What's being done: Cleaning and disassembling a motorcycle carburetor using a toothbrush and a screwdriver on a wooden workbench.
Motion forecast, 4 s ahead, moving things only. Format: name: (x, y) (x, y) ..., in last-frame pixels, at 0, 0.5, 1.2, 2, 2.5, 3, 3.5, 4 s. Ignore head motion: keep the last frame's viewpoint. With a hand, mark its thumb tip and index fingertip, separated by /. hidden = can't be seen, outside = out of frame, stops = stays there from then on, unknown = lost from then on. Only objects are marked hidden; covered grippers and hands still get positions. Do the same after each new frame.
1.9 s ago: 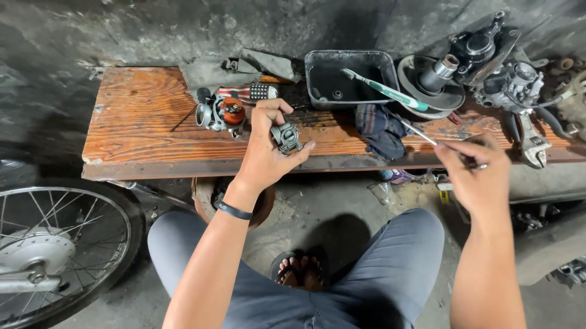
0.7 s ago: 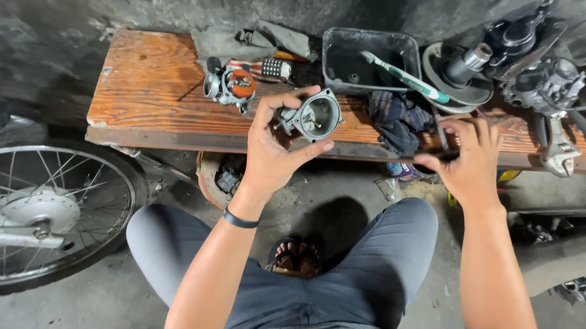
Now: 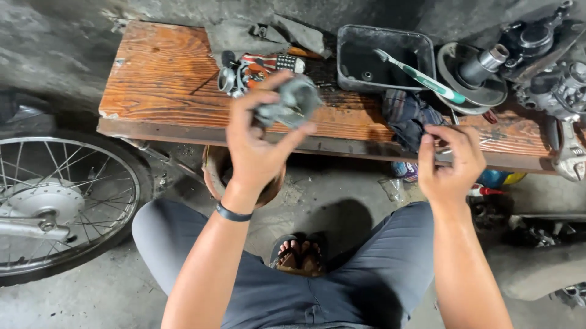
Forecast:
gray metal carburetor float bowl: (289, 101) (192, 59) (186, 65) (304, 136) (326, 147) (329, 154) (327, 144) (330, 147)
gray sandpaper sheet: (270, 37) (270, 37) outside (349, 143) (364, 165) (365, 179) (348, 191) (356, 192)
left hand: (314, 128)/(276, 97) (220, 74)/(175, 66) (215, 80)/(168, 70) (328, 161)/(292, 134) (348, 173)/(323, 147) (346, 181)/(328, 152) (335, 173)/(316, 141) (336, 174)/(319, 146)
right hand: (430, 135)/(428, 129) (304, 52)/(294, 13) outside (326, 128)/(335, 117) (344, 138)/(344, 135) (345, 155)/(337, 153) (332, 181)/(330, 182) (330, 175)/(330, 173)

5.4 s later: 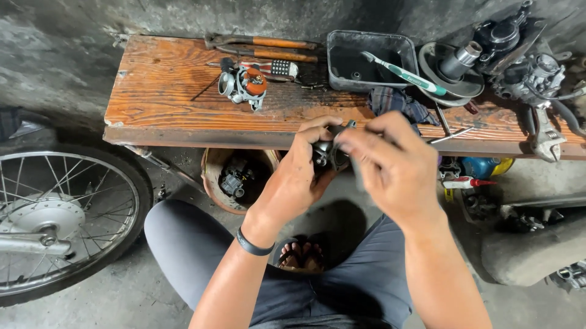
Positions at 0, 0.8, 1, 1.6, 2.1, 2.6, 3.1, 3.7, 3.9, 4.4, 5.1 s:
gray metal carburetor float bowl: (331, 148) (332, 145) (332, 145) (336, 141) (334, 136) (326, 130) (308, 117) (329, 134) (332, 136) (301, 138) (316, 107)
gray sandpaper sheet: (361, 166) (377, 153) (377, 153) (380, 149) (378, 149) (345, 172) (330, 179) (296, 108) (295, 134) (230, 122) (173, 21)
left hand: (339, 169)/(329, 138) (345, 166)/(325, 137) (342, 168)/(327, 137) (341, 162)/(332, 134) (341, 152)/(323, 132) (331, 149)/(320, 134) (316, 137)/(297, 114) (317, 157)/(309, 128) (312, 164)/(281, 109) (210, 119)/(211, 98) (194, 39)/outside
right hand: (351, 134)/(341, 136) (348, 130)/(346, 127) (352, 128)/(347, 128) (363, 130)/(365, 133) (357, 128)/(360, 131) (328, 146)/(331, 144) (327, 148)/(326, 147) (355, 118)/(320, 108) (348, 104)/(330, 111) (309, 111)/(294, 116) (323, 89)/(312, 95)

